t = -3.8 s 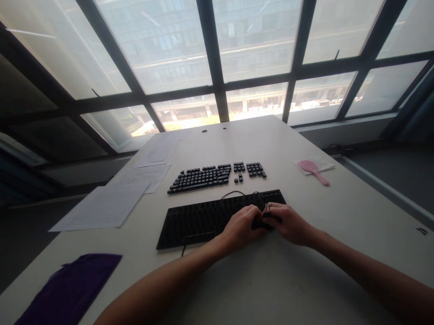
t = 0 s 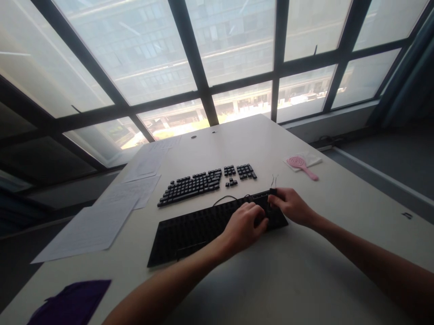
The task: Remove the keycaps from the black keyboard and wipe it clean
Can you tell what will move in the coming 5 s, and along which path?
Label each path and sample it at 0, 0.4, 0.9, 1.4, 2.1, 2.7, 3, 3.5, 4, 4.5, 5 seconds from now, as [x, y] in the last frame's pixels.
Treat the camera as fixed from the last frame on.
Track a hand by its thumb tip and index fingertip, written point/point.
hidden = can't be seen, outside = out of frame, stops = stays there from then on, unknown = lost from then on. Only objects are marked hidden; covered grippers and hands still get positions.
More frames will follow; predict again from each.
black wire keycap puller: [273, 190] [273, 191] [272, 192] [272, 193] [271, 192] [272, 193] [273, 190] [278, 197] [279, 212] [281, 204] [285, 199]
wide black keycap: hidden hidden [269, 220] [270, 221] [249, 193] [245, 179] stops
left hand: [267, 221]/[266, 217] [273, 228]/[274, 224] [270, 222]/[273, 225] [275, 231]/[275, 226] [255, 196]/[256, 191] [246, 182]/[245, 180] [255, 187]/[254, 188] [270, 217]/[270, 220] [268, 217]/[271, 218] [282, 226]/[280, 219] [275, 218]/[274, 210]
right hand: [268, 197]/[272, 205] [267, 195]/[270, 205] [268, 196]/[271, 205] [267, 197]/[270, 205] [266, 198]/[269, 206] [267, 198]/[269, 207] [269, 196]/[272, 203] [274, 207]/[279, 215] [277, 221]/[277, 226] [276, 213]/[279, 218] [276, 205]/[277, 208]

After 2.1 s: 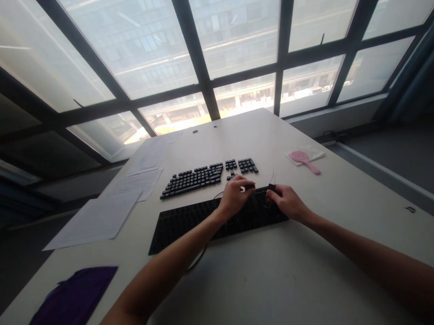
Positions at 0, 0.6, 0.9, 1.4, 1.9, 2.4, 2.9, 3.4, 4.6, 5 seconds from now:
black wire keycap puller: [272, 186] [273, 186] [275, 182] [279, 191] [279, 205] [281, 197] [284, 192] [284, 194] [287, 188] [290, 185]
wide black keycap: [250, 187] [246, 174] stops
small black keycap: hidden hidden hidden hidden hidden hidden [275, 206] [274, 204] [252, 173] [251, 173]
left hand: [255, 190]/[257, 185] [247, 177]/[246, 174] [256, 181]/[255, 182] [271, 210]/[270, 213] [268, 210]/[271, 211] [282, 219]/[280, 212] [276, 211]/[275, 203] [273, 209]/[278, 206] [254, 175]/[254, 174] [254, 176]/[254, 176]
right hand: [267, 191]/[269, 199] [268, 192]/[269, 200] [270, 189]/[273, 196] [275, 200]/[280, 208] [277, 213]/[278, 219] [277, 206]/[279, 212] [277, 199]/[277, 202] [275, 199]/[277, 205] [278, 193]/[278, 202] [281, 191]/[280, 199]

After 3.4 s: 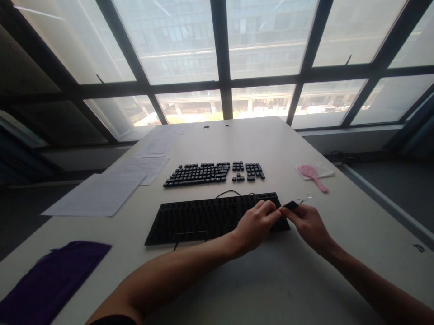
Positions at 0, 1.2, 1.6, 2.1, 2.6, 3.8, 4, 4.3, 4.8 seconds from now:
purple cloth: [57, 278] [57, 278] [57, 278] [57, 278] [57, 278] [57, 278] outside outside [118, 254]
black wire keycap puller: [293, 205] [296, 200] [299, 197] [305, 194] [335, 169] hidden hidden hidden [314, 180]
small black keycap: [280, 213] [260, 178] [258, 178] [260, 175] [261, 177] hidden hidden hidden hidden
left hand: [278, 219]/[283, 216] [261, 181]/[261, 179] [260, 181]/[260, 181] [261, 178]/[259, 175] [231, 184]/[230, 187] [54, 280]/[70, 268] outside/[55, 299] [25, 322]/[50, 304] [148, 210]/[148, 198]
right hand: [281, 209]/[281, 215] [285, 203]/[283, 212] [289, 201]/[286, 210] [294, 198]/[293, 203] [334, 171]/[327, 166] [102, 249]/[93, 257] [66, 300]/[55, 300] [65, 294]/[66, 298] [163, 206]/[162, 206]

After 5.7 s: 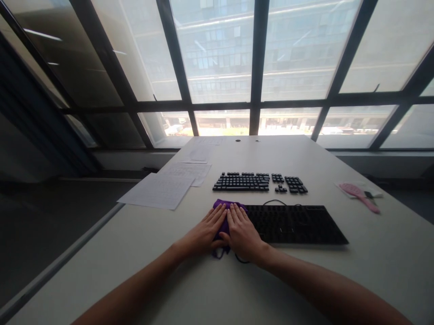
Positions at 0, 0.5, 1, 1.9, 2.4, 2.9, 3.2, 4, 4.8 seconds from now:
purple cloth: [227, 221] [228, 219] [228, 220] [227, 226] [231, 215] [231, 221] [251, 218] [246, 215] [246, 216]
left hand: [228, 243]/[229, 209] [222, 241]/[228, 212] [223, 241]/[229, 211] [222, 242]/[229, 211] [223, 247]/[224, 205] [221, 247]/[218, 202] stops
right hand: [220, 233]/[227, 209] [222, 235]/[222, 225] [224, 230]/[223, 223] [228, 238]/[220, 225] [243, 205]/[234, 202] [236, 227]/[226, 219] [254, 227]/[247, 212] [233, 217]/[233, 214] [237, 222]/[233, 221]

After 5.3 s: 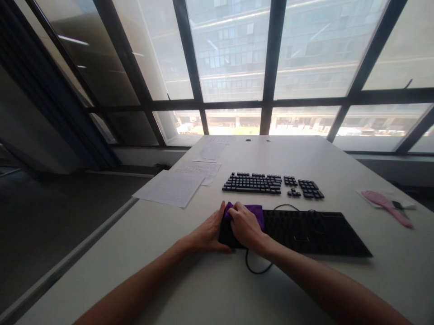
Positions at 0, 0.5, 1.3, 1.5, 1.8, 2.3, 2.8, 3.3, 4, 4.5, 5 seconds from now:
purple cloth: [245, 217] [243, 215] [248, 227] [258, 225] [257, 220] [261, 216] [249, 219] [248, 227] [242, 232] [245, 227] [245, 232]
left hand: [229, 255]/[224, 202] [227, 258]/[221, 201] [226, 252]/[223, 201] [227, 254]/[222, 201] [226, 255]/[223, 201] [227, 254]/[223, 202] [227, 253]/[224, 202] [229, 255]/[230, 204] [234, 236]/[249, 222] [235, 236]/[246, 217] [238, 246]/[247, 219]
right hand: [235, 219]/[230, 219] [232, 215]/[227, 216] [240, 246]/[234, 245] [256, 235]/[248, 234] [247, 225]/[242, 221] [250, 217]/[252, 220] [242, 226]/[239, 223] [237, 241]/[227, 233] [240, 242]/[235, 241] [245, 233]/[237, 230] [248, 239]/[241, 237]

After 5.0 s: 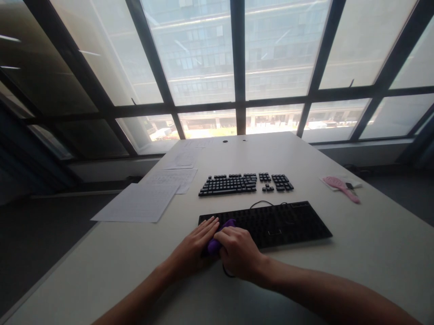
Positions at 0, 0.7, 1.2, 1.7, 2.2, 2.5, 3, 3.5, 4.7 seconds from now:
purple cloth: [219, 237] [228, 239] [238, 226] [234, 207] [245, 214] [236, 224] [246, 222] [261, 209] [273, 208]
left hand: [215, 253]/[221, 224] [217, 247]/[224, 223] [225, 246]/[223, 214] [228, 253]/[218, 211] [226, 254]/[217, 212] [227, 255]/[216, 213] [225, 253]/[218, 214] [224, 250]/[219, 214] [224, 249]/[223, 216]
right hand: [222, 244]/[216, 243] [228, 257]/[222, 258] [233, 235]/[221, 225] [238, 211]/[228, 205] [253, 220]/[240, 216] [235, 237]/[220, 227] [259, 228]/[242, 218] [274, 211]/[258, 204] [277, 213]/[263, 206]

